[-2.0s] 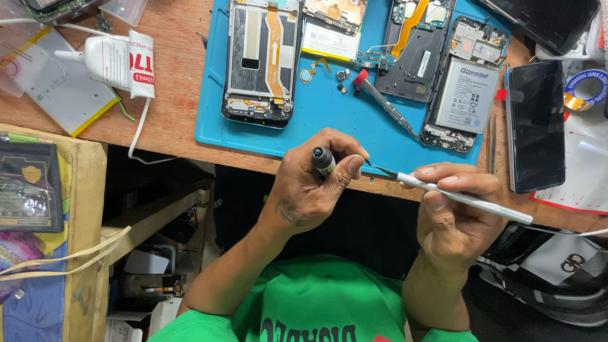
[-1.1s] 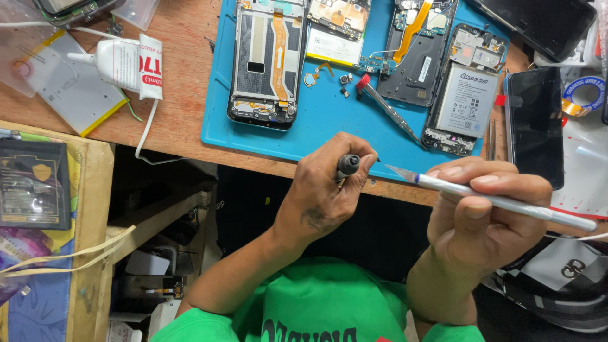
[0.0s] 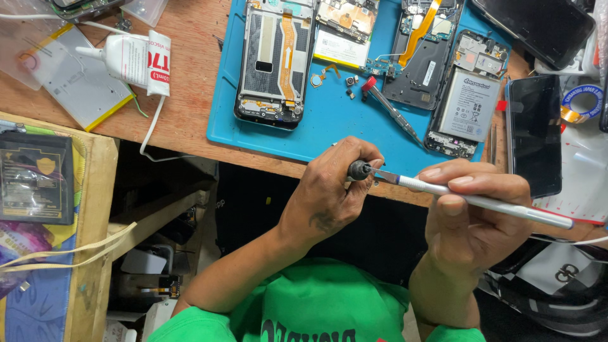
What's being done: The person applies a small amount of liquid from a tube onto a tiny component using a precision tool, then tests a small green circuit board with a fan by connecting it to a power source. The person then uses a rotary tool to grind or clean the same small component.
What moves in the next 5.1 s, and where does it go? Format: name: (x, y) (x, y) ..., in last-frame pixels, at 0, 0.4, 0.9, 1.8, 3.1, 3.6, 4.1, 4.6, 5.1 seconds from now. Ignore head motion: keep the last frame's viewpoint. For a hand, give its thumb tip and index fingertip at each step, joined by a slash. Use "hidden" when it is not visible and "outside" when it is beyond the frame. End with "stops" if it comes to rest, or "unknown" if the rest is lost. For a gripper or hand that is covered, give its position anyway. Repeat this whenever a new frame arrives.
silver craft knife: (475, 199) (472, 200) (468, 199) (472, 191) (453, 183) stops
black syringe tube with green label: (358, 171) (359, 171) (358, 171) (356, 171) (338, 164) stops
right hand: (449, 201)/(462, 187) (449, 202)/(460, 189) (447, 198)/(456, 190) (474, 200)/(466, 190) (444, 186)/(447, 175) stops

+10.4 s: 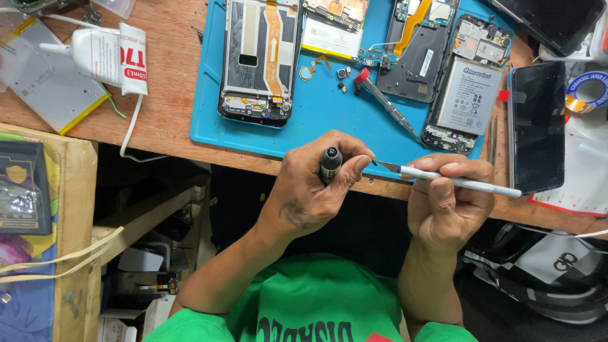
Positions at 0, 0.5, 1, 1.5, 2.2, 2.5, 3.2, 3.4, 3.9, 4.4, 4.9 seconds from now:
silver craft knife: (452, 181) (453, 182) (452, 181) (454, 180) (452, 182) (460, 184) (442, 192) (436, 190) (535, 217) (522, 160) (510, 156)
black syringe tube with green label: (331, 162) (329, 162) (329, 163) (330, 163) (331, 164) (330, 167) (325, 170) (323, 169) (320, 169) (329, 152) (330, 149)
tiny dark component: (374, 162) (373, 162) (373, 162) (374, 162) (375, 162) (376, 164) (374, 165) (374, 165) (366, 154) (373, 135) (375, 132)
left hand: (367, 161)/(367, 157) (367, 161)/(367, 156) (368, 162)/(368, 157) (367, 161)/(367, 157) (368, 162)/(368, 158) (367, 165)/(368, 161) (366, 164)/(366, 160) (364, 163)/(366, 159) (360, 156)/(359, 153) (367, 134)/(363, 133) (370, 132)/(365, 130)
right hand: (443, 183)/(443, 175) (446, 184)/(446, 174) (444, 183)/(445, 173) (445, 184)/(447, 174) (446, 184)/(446, 176) (456, 191)/(450, 176) (406, 185)/(438, 179) (403, 181)/(432, 173) (510, 218)/(504, 192) (509, 180)/(535, 166) (504, 170)/(524, 176)

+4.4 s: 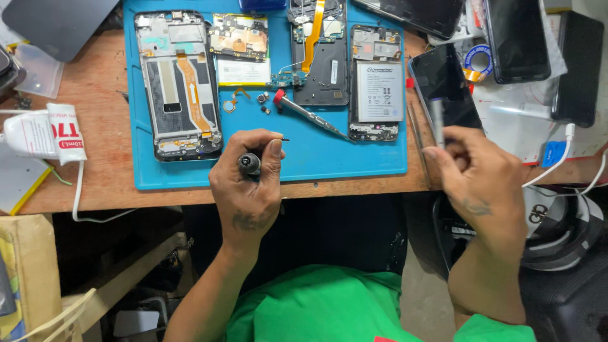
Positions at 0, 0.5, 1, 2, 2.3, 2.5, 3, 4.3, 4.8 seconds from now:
silver craft knife: (438, 128) (429, 127) (411, 139) stops
black syringe tube with green label: (249, 164) (249, 161) (257, 174) (130, 70) (37, 55) (47, 52) (49, 45) stops
tiny dark component: (285, 140) (286, 137) (300, 151) (165, 220) (160, 232) (145, 234) (112, 290) (259, 212) (294, 143)
left hand: (279, 140)/(277, 140) (280, 138)/(278, 138) (290, 152)/(291, 150) (157, 220)/(153, 222) (155, 237)/(147, 234) (139, 241)/(132, 236) (107, 292)/(100, 293) (252, 212)/(242, 209) (287, 144)/(285, 142)
right hand: (429, 149)/(446, 130) (424, 141)/(442, 142) (289, 202)/(306, 162) (135, 110)/(126, 82) (52, 86)/(46, 56) (64, 88)/(74, 60) (86, 130)/(37, 91) (336, 166)/(342, 156) (365, 181)/(358, 197)

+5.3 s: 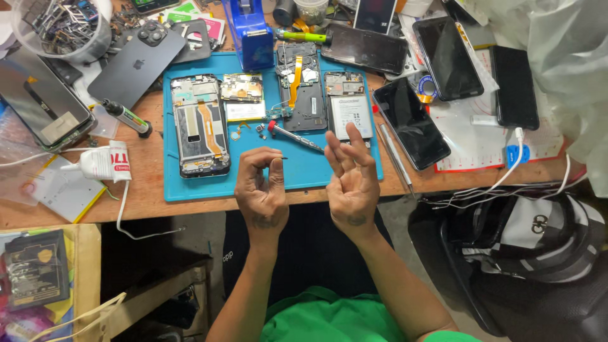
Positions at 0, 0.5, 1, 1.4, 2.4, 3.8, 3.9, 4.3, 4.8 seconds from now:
tiny dark component: (285, 158) (283, 156) (270, 154) (269, 158) (267, 149) hidden hidden hidden hidden
large translucent plastic bag: (561, 57) (561, 57) (561, 57) (561, 57) (561, 57) (600, 31) (595, 30) (577, 35) (546, 41)
left hand: (280, 159)/(279, 160) (278, 158)/(277, 157) (266, 154)/(266, 155) (265, 158)/(264, 158) (262, 152)/(260, 152) (257, 156)/(256, 162) stops
right hand: (333, 183)/(340, 149) (314, 180)/(324, 169) (314, 182)/(319, 177) (314, 184)/(318, 180) (312, 177)/(316, 173) (601, 65)/outside outside outside outside

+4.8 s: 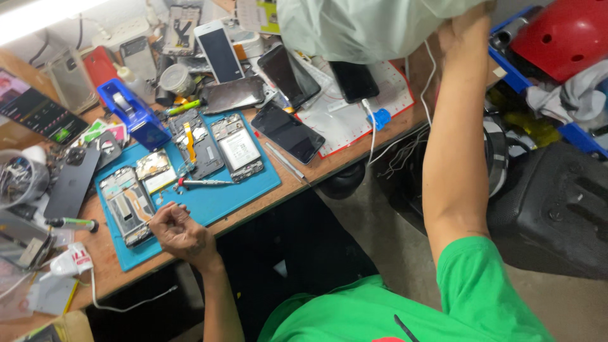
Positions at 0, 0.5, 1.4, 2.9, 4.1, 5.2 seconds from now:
tiny dark component: hidden hidden (183, 196) outside outside outside
large translucent plastic bag: (375, 27) (400, 27) (327, 35) hidden hidden hidden
left hand: (174, 208)/(178, 210) (181, 197)/(182, 197) (180, 200)/(181, 199) outside outside outside
right hand: outside (452, 79)/(505, 68) (276, 106)/(283, 76) outside outside outside

